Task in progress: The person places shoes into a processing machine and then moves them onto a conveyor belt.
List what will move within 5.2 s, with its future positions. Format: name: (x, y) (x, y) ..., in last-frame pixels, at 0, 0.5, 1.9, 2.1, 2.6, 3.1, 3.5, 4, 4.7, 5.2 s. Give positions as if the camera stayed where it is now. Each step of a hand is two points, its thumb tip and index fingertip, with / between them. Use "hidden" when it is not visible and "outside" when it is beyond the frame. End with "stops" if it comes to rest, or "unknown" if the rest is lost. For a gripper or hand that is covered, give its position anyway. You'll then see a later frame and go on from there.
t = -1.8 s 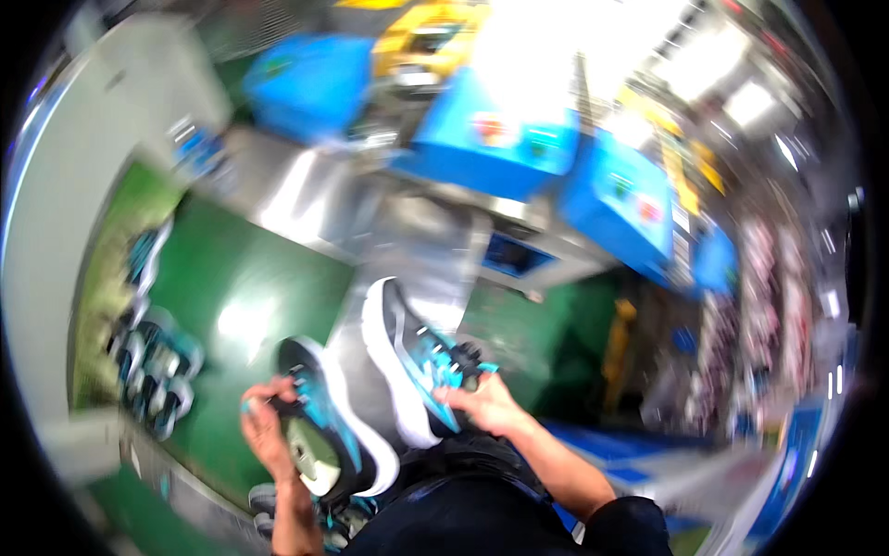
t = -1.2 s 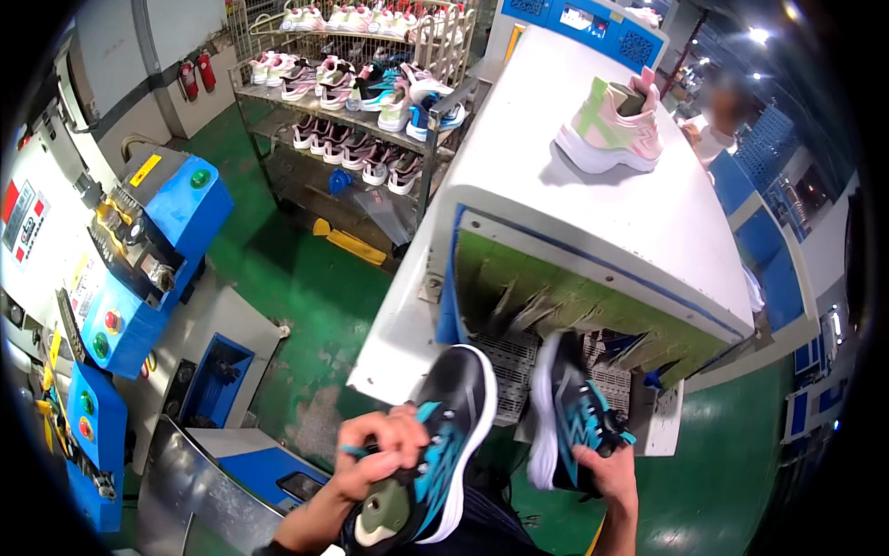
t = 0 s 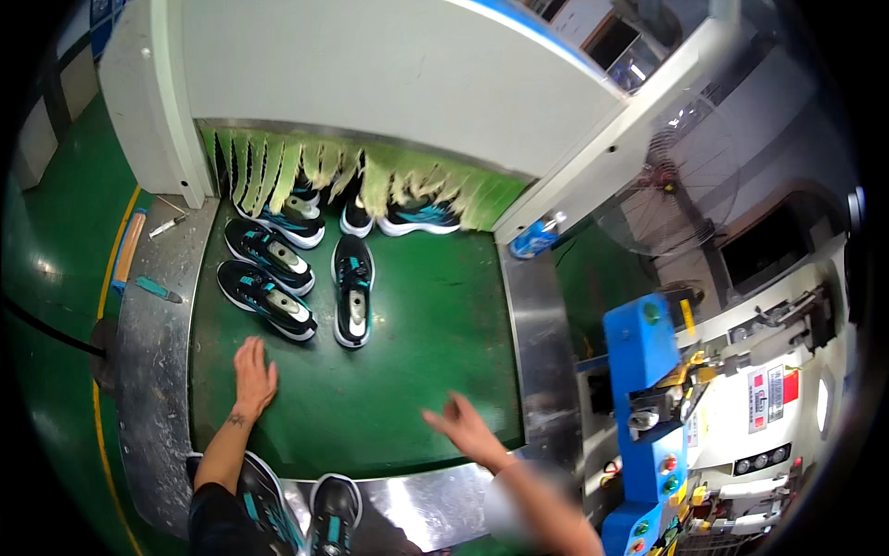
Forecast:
black and teal sneaker: (353, 289) (372, 344) outside outside (668, 528) (674, 523) outside stops
black and teal sneaker: hidden hidden (647, 513) (657, 519) (598, 548) (557, 541) (539, 531) (528, 522) (540, 488) (540, 488)
black and teal sneaker: (420, 218) (420, 218) (420, 218) (420, 218) (420, 218) (420, 218) (420, 218) (420, 218) (420, 218) (469, 215)
left hand: (273, 364)/(266, 344) (266, 368)/(258, 344) (644, 518)/(658, 498) (661, 522)/(663, 508) outside/(562, 543) (537, 547)/(527, 537) (519, 529)/(510, 518) (497, 536)/(481, 514) (379, 396)/(378, 369) (347, 384)/(354, 357)
right hand: (424, 416)/(452, 397) (384, 368)/(390, 357) outside outside (661, 520)/(658, 521) (654, 515)/(659, 519) (631, 502)/(648, 488) outside/(534, 552) (517, 405)/(529, 364) (489, 228)/(497, 201)

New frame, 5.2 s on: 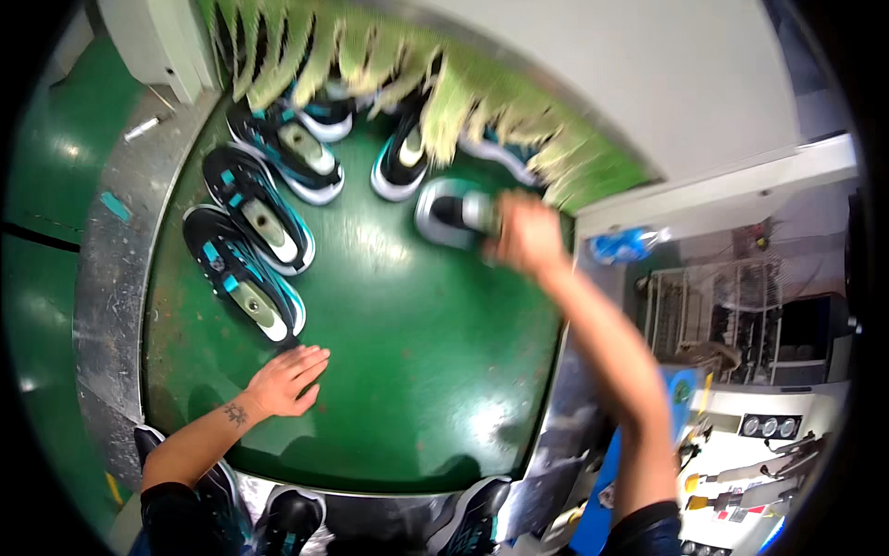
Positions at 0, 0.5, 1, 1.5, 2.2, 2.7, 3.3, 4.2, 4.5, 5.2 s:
black and teal sneaker: (472, 520) (472, 520) (472, 520) (472, 520) (472, 520) (472, 520) (472, 520) outside outside hidden
black and teal sneaker: (472, 218) (499, 541) outside (618, 545) (659, 444) (664, 433) (664, 433) hidden hidden hidden
black and teal sneaker: (681, 451) (681, 451) (681, 451) (673, 453) (583, 417) (594, 470) outside outside outside hidden
left hand: (315, 389)/(324, 364) (471, 535)/(463, 499) (584, 545)/(581, 522) (663, 445)/(672, 427) (533, 456)/(523, 431) (532, 498)/(522, 472) outside outside outside unknown
right hand: (492, 238)/(506, 210) outside outside outside (667, 437)/(675, 448) (663, 479)/(684, 471) outside outside/(456, 549) outside unknown

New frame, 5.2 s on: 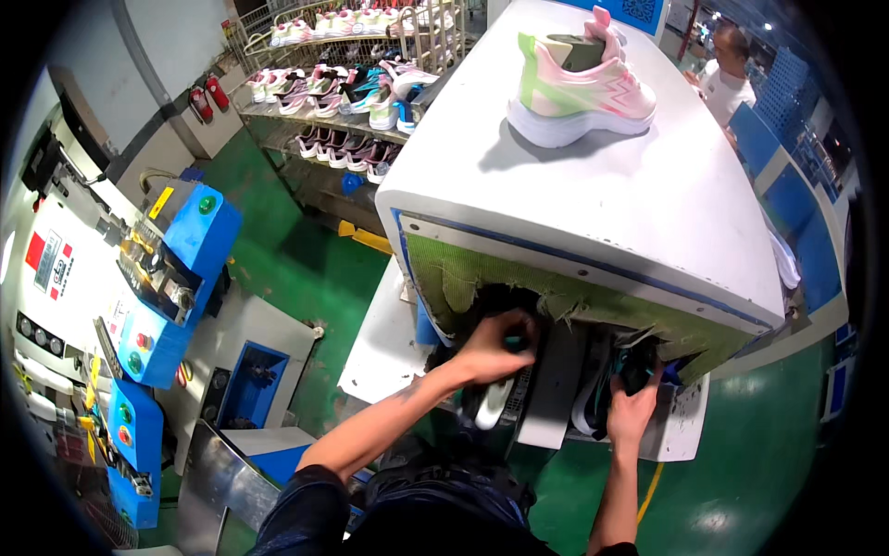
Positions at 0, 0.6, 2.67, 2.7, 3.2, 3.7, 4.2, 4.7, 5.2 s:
black and teal sneaker: hidden hidden (143, 236) (149, 245) (108, 241) (134, 382) (157, 398) (163, 429) (254, 521)
black and teal sneaker: outside outside (196, 236) (197, 240) (192, 231) (173, 246) (158, 248) (136, 250) (136, 250)
left hand: (530, 356)/(528, 340) (276, 490)/(266, 485) (173, 248)/(155, 264) (173, 249)/(155, 264) (150, 280)/(150, 285) (199, 450)/(211, 454) (220, 459)/(229, 458) (234, 482)/(242, 482) (312, 523)/(317, 524)
right hand: (624, 383)/(656, 363) (286, 468)/(278, 461) (231, 243)/(242, 234) (233, 246)/(245, 238) (218, 229)/(228, 224) (176, 250)/(180, 232) (160, 248)/(162, 224) (156, 393)/(139, 382) (260, 499)/(260, 503)

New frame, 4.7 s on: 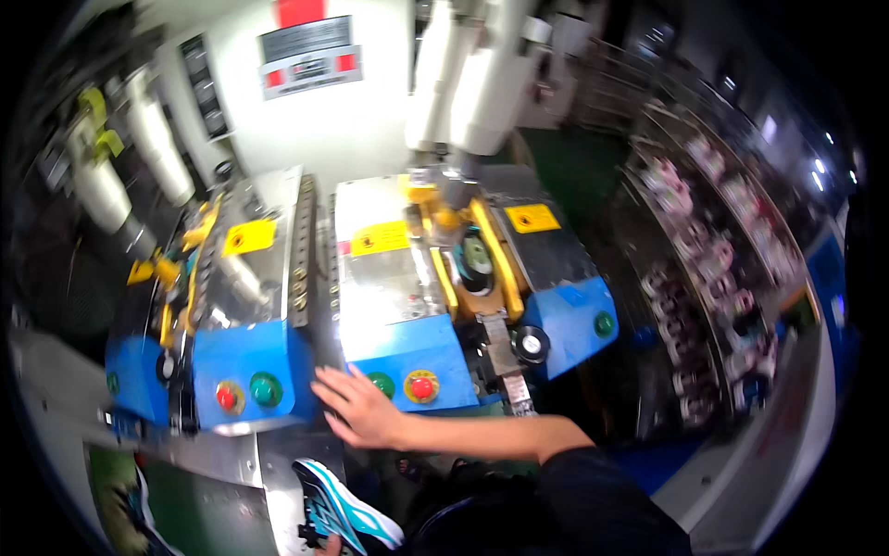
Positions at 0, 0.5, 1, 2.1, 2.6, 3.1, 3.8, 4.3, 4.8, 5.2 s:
black and teal sneaker: (344, 512) (298, 552) (256, 549) stops
black and teal sneaker: hidden (200, 292) (200, 292) (200, 292) (200, 292) (210, 296) (134, 428) (163, 455) (187, 471) (280, 527)
black and teal sneaker: hidden hidden (156, 531) outside (249, 518) (181, 398) (202, 293) (194, 292) (158, 319) (158, 319)
left hand: (334, 538)/(333, 531) (320, 551)/(321, 552) outside outside (241, 520)/(240, 503) (211, 298)/(201, 287) (162, 461)/(166, 454) (177, 482)/(185, 471) (196, 537)/(202, 503) outside/(257, 548)
right hand: (330, 416)/(316, 385) outside (225, 540)/(220, 528) outside (284, 537)/(278, 500) (255, 472)/(264, 427) (217, 278)/(236, 280) (200, 296)/(225, 272) (275, 441)/(267, 386) (309, 525)/(307, 530)

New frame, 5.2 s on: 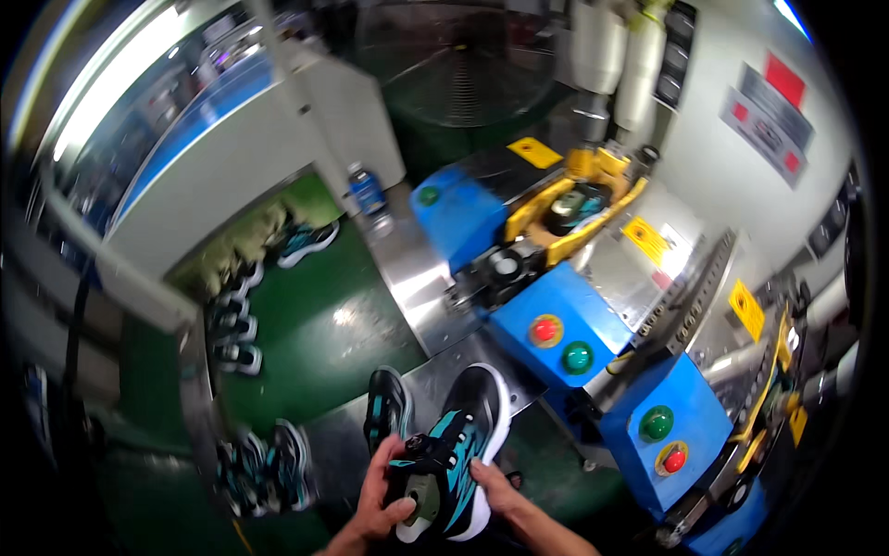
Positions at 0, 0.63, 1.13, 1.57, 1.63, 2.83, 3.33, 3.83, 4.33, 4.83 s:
black and teal sneaker: (388, 413) (345, 405) outside hidden hidden hidden hidden hidden hidden hidden
black and teal sneaker: (451, 452) (269, 428) (342, 536) hidden hidden hidden hidden hidden hidden hidden
black and teal sneaker: (774, 381) (774, 381) (774, 381) (774, 381) (774, 381) (774, 381) (774, 381) (774, 381) (739, 399) (744, 424)
black and teal sneaker: (238, 357) (238, 357) hidden hidden hidden (214, 345) (305, 380) (363, 429) (678, 553) (680, 542)
left hand: (411, 502)/(396, 436) (254, 408)/(270, 408) (329, 448)/(349, 456) unknown
right hand: (461, 463)/(439, 454) (383, 433)/(410, 411) outside unknown

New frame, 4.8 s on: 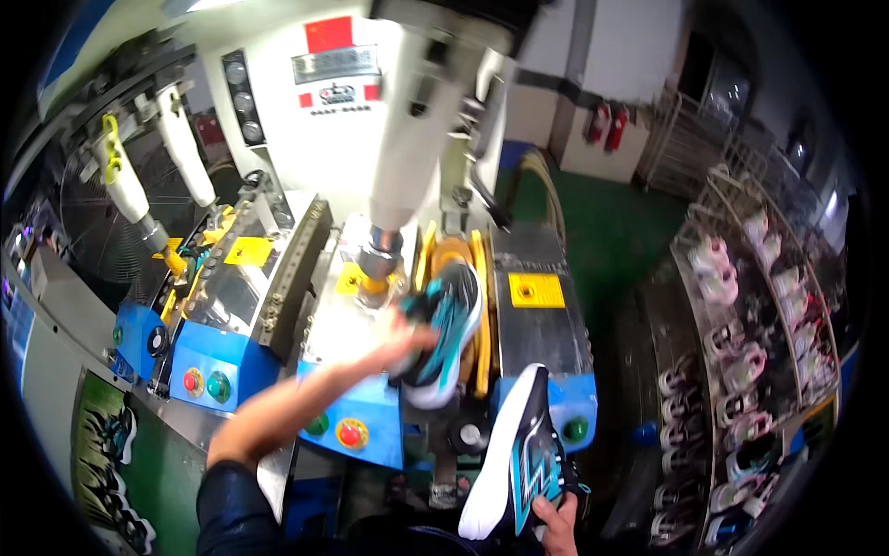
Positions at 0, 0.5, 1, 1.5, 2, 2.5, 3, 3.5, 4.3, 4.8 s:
black and teal sneaker: (442, 334) (267, 508) (277, 493) (268, 513) (215, 528) (219, 518) (219, 518) (219, 518) hidden hidden
black and teal sneaker: (175, 284) (175, 284) (175, 284) (175, 284) (175, 284) (175, 284) (175, 284) (175, 284) (203, 275) (150, 300)
black and teal sneaker: (521, 456) (442, 303) (423, 311) (405, 344) (405, 344) (405, 344) (405, 344) (405, 344) (405, 344) hidden
black and teal sneaker: (122, 434) (122, 434) (122, 434) (122, 434) (122, 434) (122, 434) (140, 475) (154, 535) (217, 424) (233, 369)
left hand: (436, 349)/(429, 332) (268, 537)/(258, 521) (266, 509)/(268, 503) (262, 527)/(254, 517) (252, 521)/(224, 521) (181, 538)/(167, 532) (171, 554)/(159, 547) unknown
right hand: (532, 503)/(542, 481) (447, 313)/(476, 294) (438, 325)/(467, 298) (271, 436)/(262, 414) (263, 550)/(257, 545) (145, 506)/(129, 475) (123, 481)/(116, 460) outside/(121, 519) (197, 480)/(203, 439) (187, 374)/(205, 364)

